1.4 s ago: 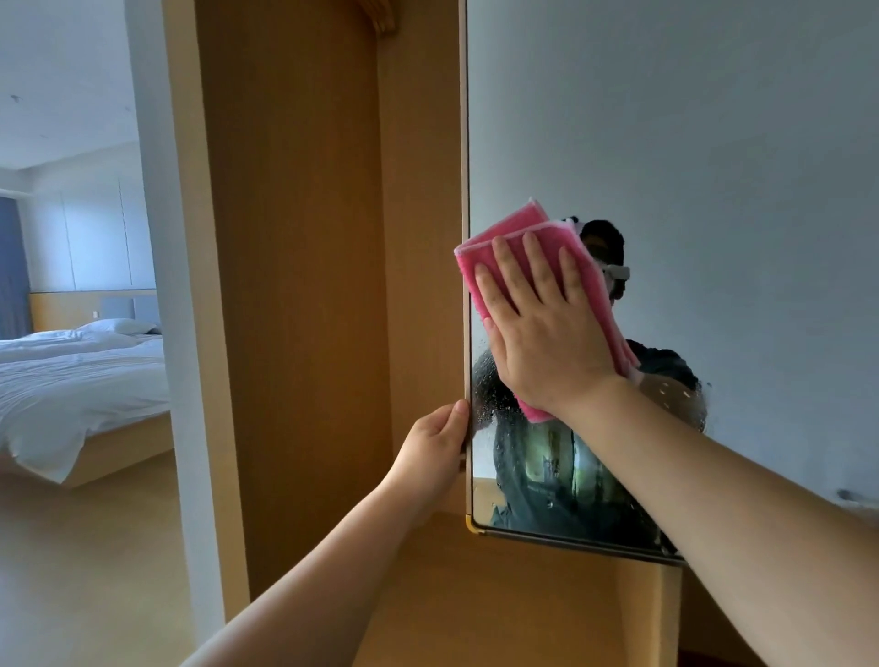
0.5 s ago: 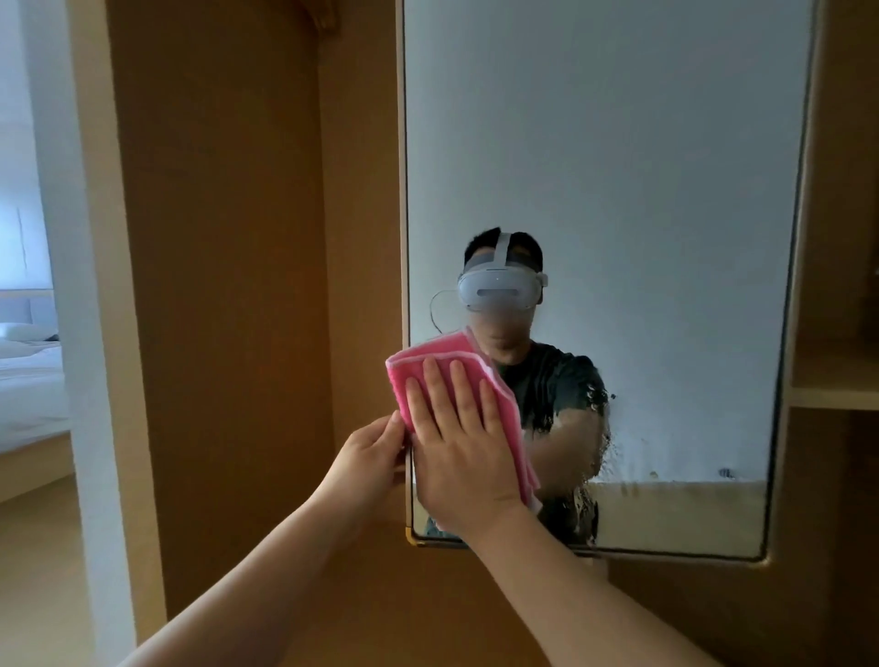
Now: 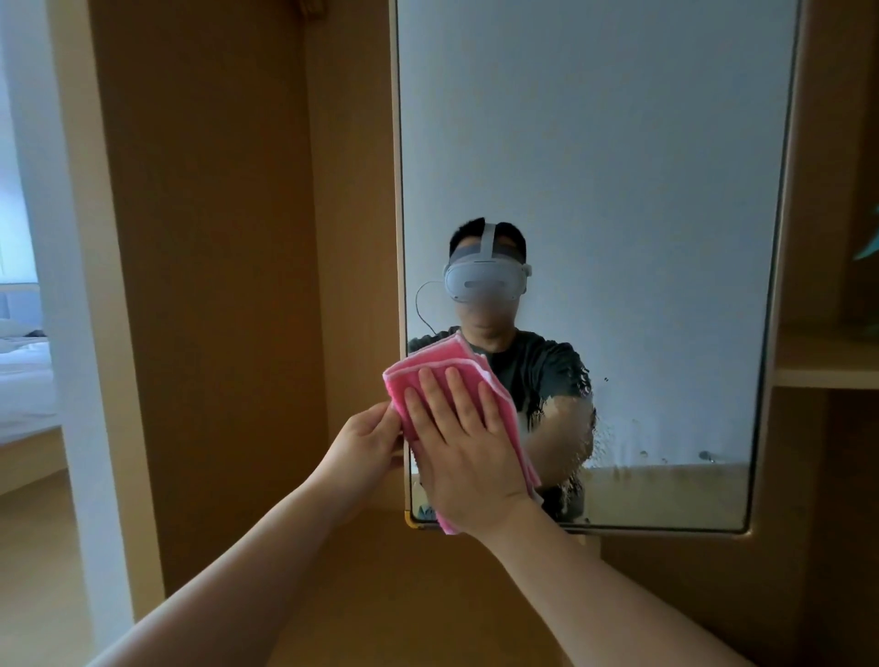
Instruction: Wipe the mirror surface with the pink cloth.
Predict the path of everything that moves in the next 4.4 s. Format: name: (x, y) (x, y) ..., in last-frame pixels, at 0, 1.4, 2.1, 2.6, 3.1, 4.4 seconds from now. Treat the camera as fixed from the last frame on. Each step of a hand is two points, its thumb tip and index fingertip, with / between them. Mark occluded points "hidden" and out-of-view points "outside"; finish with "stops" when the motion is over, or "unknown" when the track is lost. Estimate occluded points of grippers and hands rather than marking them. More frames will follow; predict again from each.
pink cloth: (460, 424) (585, 378) (616, 397) (717, 331) (711, 441) (525, 452)
right hand: (416, 444)/(415, 379) (536, 385)/(544, 326) (579, 409)/(575, 350) (668, 332)/(686, 274) (664, 442)/(688, 388) (475, 460)/(496, 402)

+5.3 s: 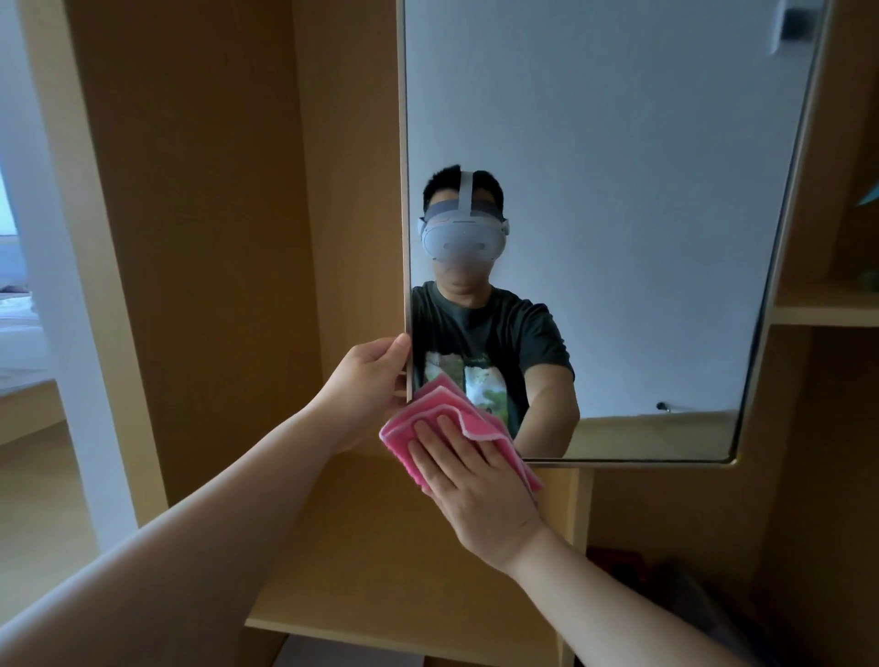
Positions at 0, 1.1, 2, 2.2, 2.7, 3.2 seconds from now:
pink cloth: (453, 440) outside outside outside outside outside
left hand: (406, 332)/(433, 361) outside outside outside outside outside
right hand: (434, 484)/(416, 434) outside outside unknown

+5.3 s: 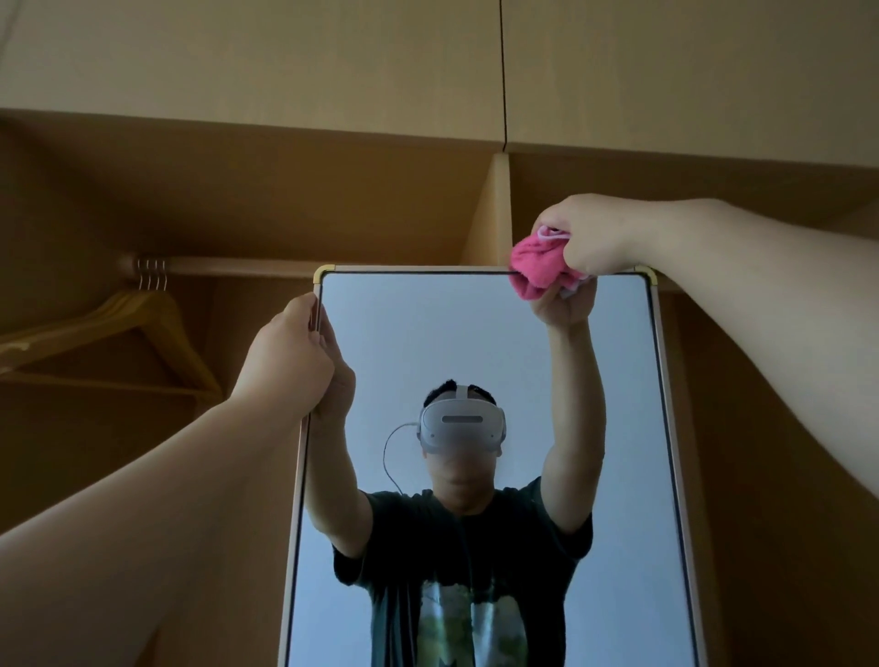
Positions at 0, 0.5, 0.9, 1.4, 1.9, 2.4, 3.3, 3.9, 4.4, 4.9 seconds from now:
pink cloth: hidden hidden (644, 257) (661, 314) (669, 387) (677, 443) (677, 495) (681, 531) (683, 561) (689, 613)
left hand: (309, 329)/(307, 289) (310, 335)/(319, 320) unknown

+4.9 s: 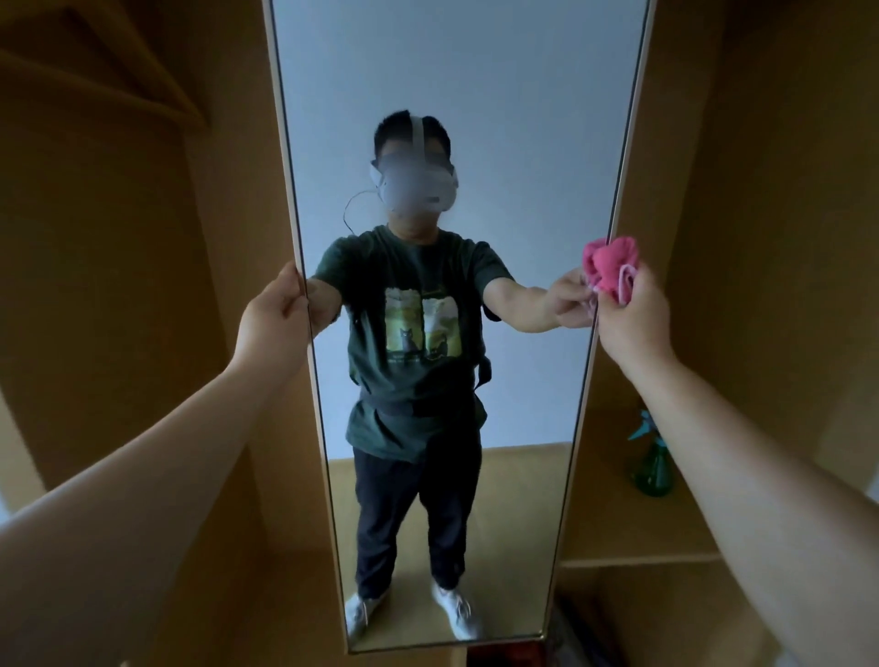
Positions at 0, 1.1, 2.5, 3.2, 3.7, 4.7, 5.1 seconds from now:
pink cloth: (611, 267) (599, 362) (584, 455) (580, 497) (578, 535) (562, 616) (555, 580)
left hand: (296, 297)/(304, 282) (310, 373)/(331, 363) (323, 502)/(335, 505) (328, 535)/(335, 547) (326, 539)/(328, 556) (326, 538)/(331, 554) (343, 542)/(335, 578)
right hand: (597, 284)/(610, 262) (582, 379)/(605, 353) (571, 473)/(585, 444) (569, 516)/(581, 488) (567, 551)/(577, 535) (553, 630)/(561, 613) (536, 593)/(550, 568)

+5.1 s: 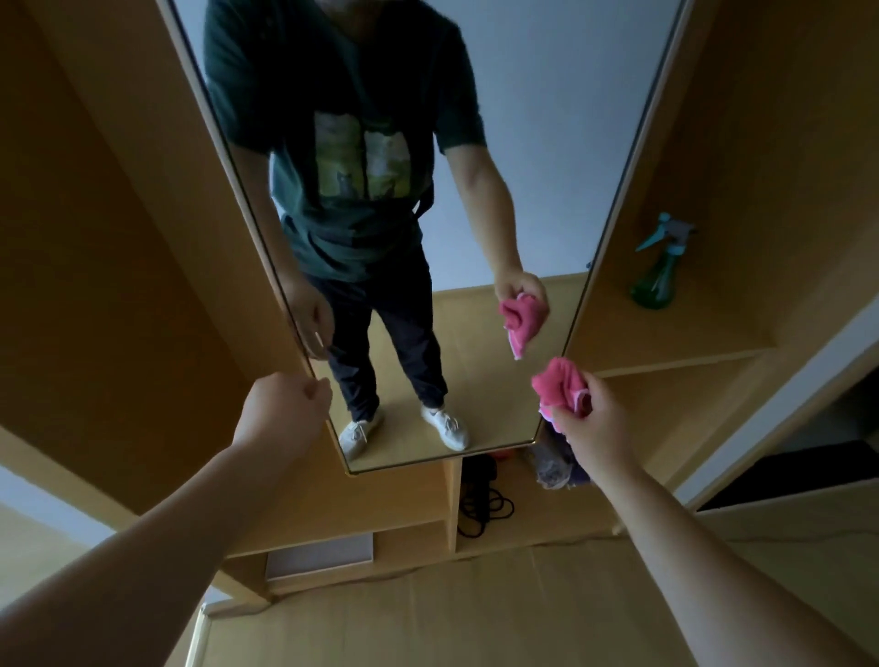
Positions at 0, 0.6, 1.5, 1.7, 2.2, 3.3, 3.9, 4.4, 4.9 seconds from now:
pink cloth: (562, 389) outside hidden hidden hidden outside hidden outside outside
left hand: (320, 375)/(317, 412) outside unknown
right hand: (541, 404)/(556, 379) (374, 55)/outside unknown

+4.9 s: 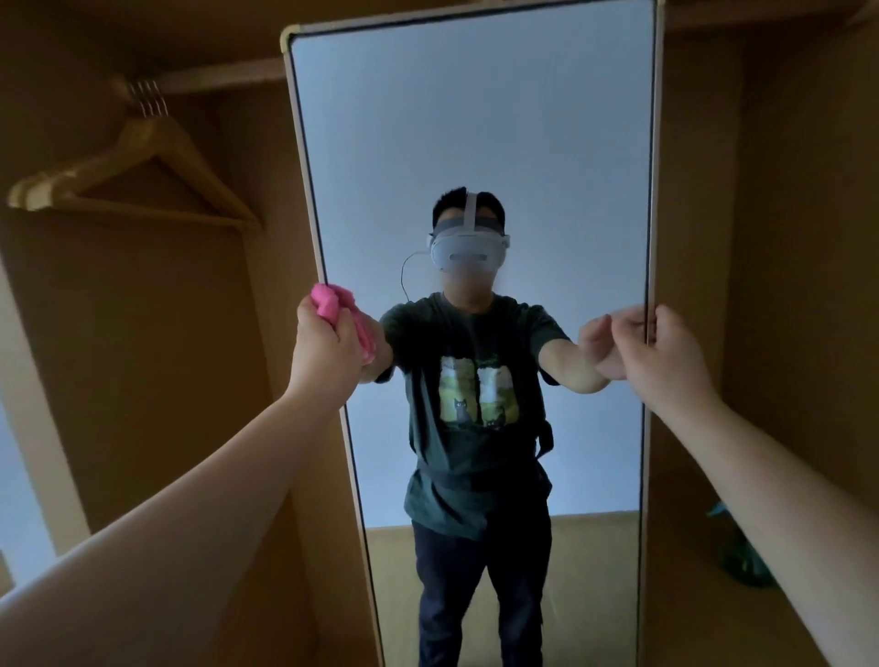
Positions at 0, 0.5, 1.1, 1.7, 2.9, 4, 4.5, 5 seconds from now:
pink cloth: (342, 316) (346, 362) (354, 414) (362, 467) (373, 545) (386, 626) (388, 662) outside
left hand: (333, 308)/(344, 298) (341, 361)/(350, 342) (350, 419)/(356, 393) (361, 472)/(366, 447) (374, 553)/(378, 524) (382, 624)/(390, 600) (388, 666)/(393, 643) outside/(397, 666)
right hand: (619, 313)/(623, 321) (619, 350)/(624, 350) (618, 410)/(625, 404) (612, 470)/(623, 460) (607, 582)/(632, 557) outside/(648, 631) outside/(648, 665) outside

